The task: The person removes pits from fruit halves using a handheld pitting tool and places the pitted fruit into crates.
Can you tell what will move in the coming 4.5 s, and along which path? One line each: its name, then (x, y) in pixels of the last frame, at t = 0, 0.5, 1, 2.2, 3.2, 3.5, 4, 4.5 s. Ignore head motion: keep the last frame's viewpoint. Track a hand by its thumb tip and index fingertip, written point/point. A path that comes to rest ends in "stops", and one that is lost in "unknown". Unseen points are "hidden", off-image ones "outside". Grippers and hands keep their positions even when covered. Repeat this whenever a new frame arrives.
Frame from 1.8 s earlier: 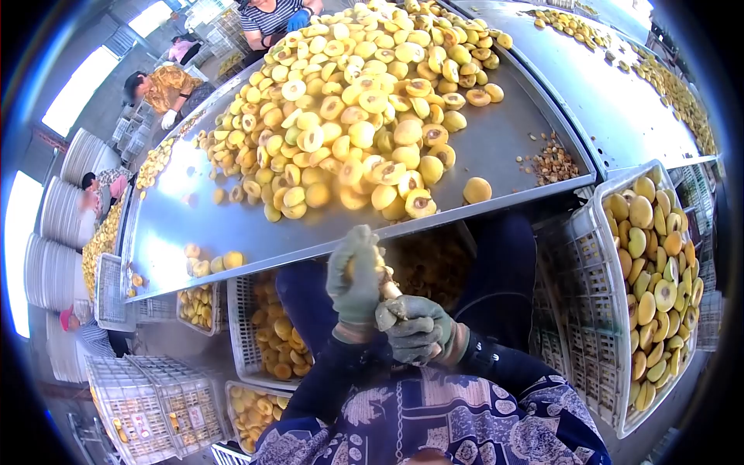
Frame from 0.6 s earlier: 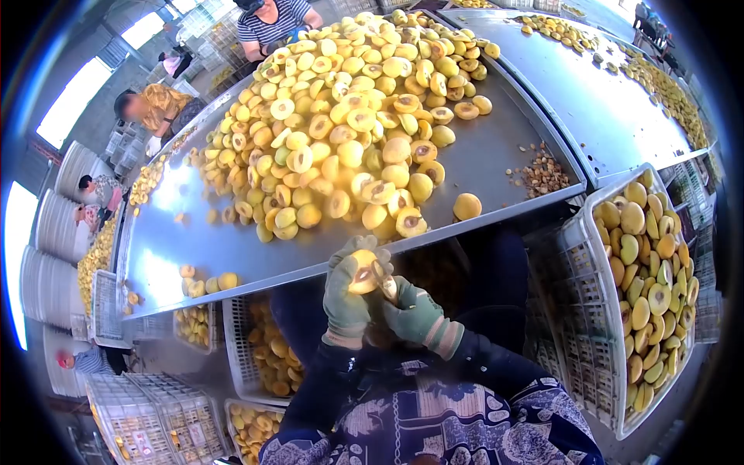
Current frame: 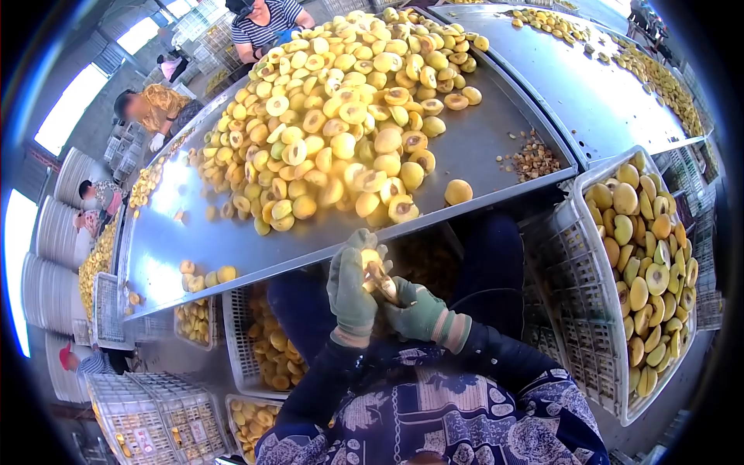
metal pitting tool: (386, 286) (385, 288) (383, 291) (415, 264) (365, 236) (374, 236) (396, 261) (398, 273)
yellow peach half: (371, 267) (383, 266) (299, 298) hidden hidden hidden hidden hidden
yellow peach half: hidden hidden hidden hidden (301, 213) (354, 231) (377, 245) (384, 255)
left hand: (348, 252)/(362, 235) (372, 254)/(372, 237) (284, 278)/(290, 271) (176, 249)/(173, 250) (300, 206)/(305, 200) (331, 208)/(355, 195) (356, 219)/(381, 217) (364, 227)/(388, 227)
right hand: (375, 303)/(375, 298) (390, 307)/(380, 327) (381, 312)/(379, 324) (401, 287)/(398, 293) (354, 254)/(353, 255) (365, 256)/(362, 238) (394, 277)/(390, 257) (387, 297)/(385, 300)

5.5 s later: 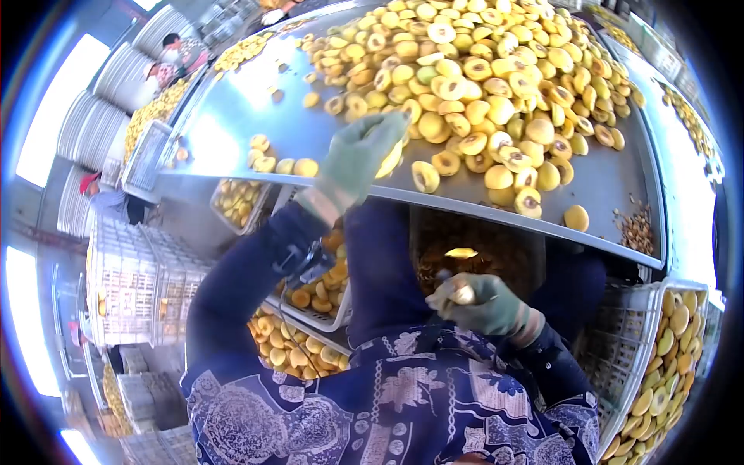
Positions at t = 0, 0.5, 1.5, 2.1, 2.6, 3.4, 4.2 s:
metal pitting tool: (460, 292) (304, 320) (356, 319) hidden hidden hidden hidden
yellow peach half: (391, 157) (448, 47) hidden hidden hidden (346, 199) hidden
left hand: (397, 123)/(402, 120) (427, 22)/(430, 0) (349, 319)/(368, 331) (316, 234)/(320, 219) (357, 172)/(358, 159) (357, 183)/(365, 177) (330, 194)/(321, 192)
right hand: (446, 302)/(444, 300) (306, 330)/(299, 320) (356, 330)/(353, 321) (555, 402)/(548, 407) (545, 408)/(540, 411) (525, 428)/(529, 427) (557, 420)/(561, 418)

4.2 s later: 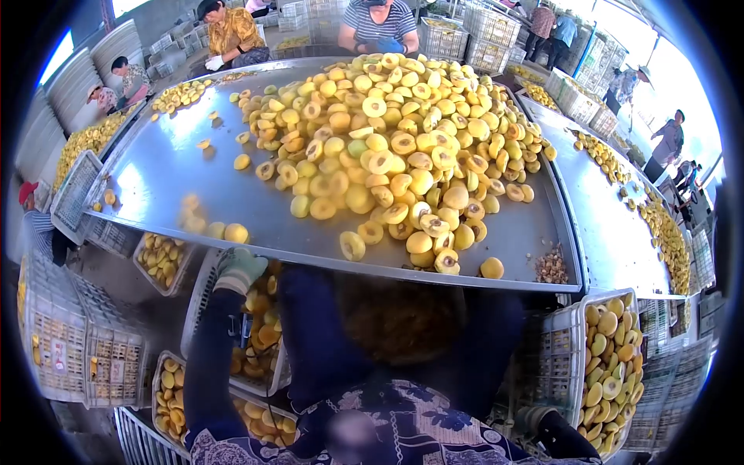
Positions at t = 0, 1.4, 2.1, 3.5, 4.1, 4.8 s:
metal pitting tool: hidden (460, 306) (457, 315) (438, 309) (425, 309) (439, 304)
yellow peach half: (352, 245) (455, 287) (452, 291) (352, 264) hidden hidden
yellow peach half: (370, 232) (370, 232) (370, 232) (370, 232) (378, 235) (440, 285)
left hand: (265, 261)/(254, 258) (447, 257)/(461, 256) (445, 263)/(455, 263) (348, 239)/(350, 229) (384, 233)/(371, 222) (437, 255)/(446, 257)
right hand: (513, 435)/(516, 433) (448, 316)/(455, 302) (445, 329)/(438, 324) (433, 326)/(419, 335) (415, 321)/(408, 328) (430, 315)/(433, 303)

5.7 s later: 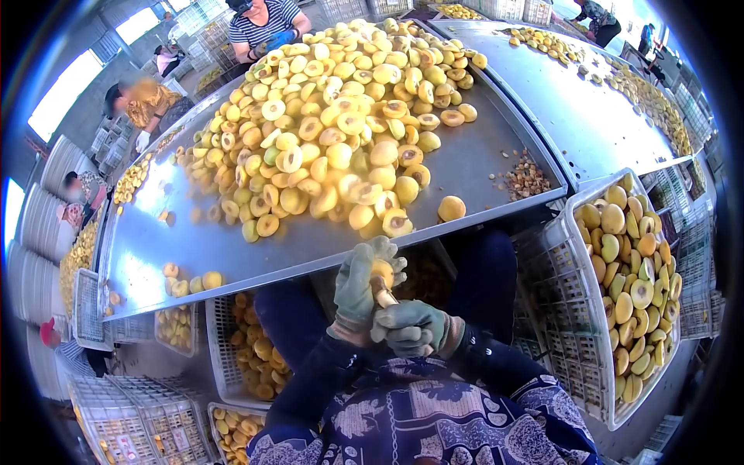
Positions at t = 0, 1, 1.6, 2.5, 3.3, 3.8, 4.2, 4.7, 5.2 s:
metal pitting tool: (385, 298) (377, 283) (399, 232) (392, 283) (390, 285) (388, 294) stops
yellow peach half: hidden (331, 205) (369, 242) (379, 265) (377, 270) (376, 276) (375, 276) (382, 276) (322, 268)
left hand: (361, 247)/(382, 243) (337, 196)/(317, 200) (361, 249)/(360, 224) (354, 247)/(377, 231) (357, 243)/(382, 238) (353, 245)/(384, 244) (344, 249)/(374, 247) (358, 245)/(387, 249) (298, 249)/(310, 238)
right hand: (386, 314)/(376, 338) (370, 299)/(372, 303) (378, 239)/(370, 249) (382, 299)/(379, 288) (382, 297)/(375, 288) (374, 305)/(373, 311) (374, 317)/(371, 318) (386, 310)/(383, 332) (395, 315)/(384, 338)

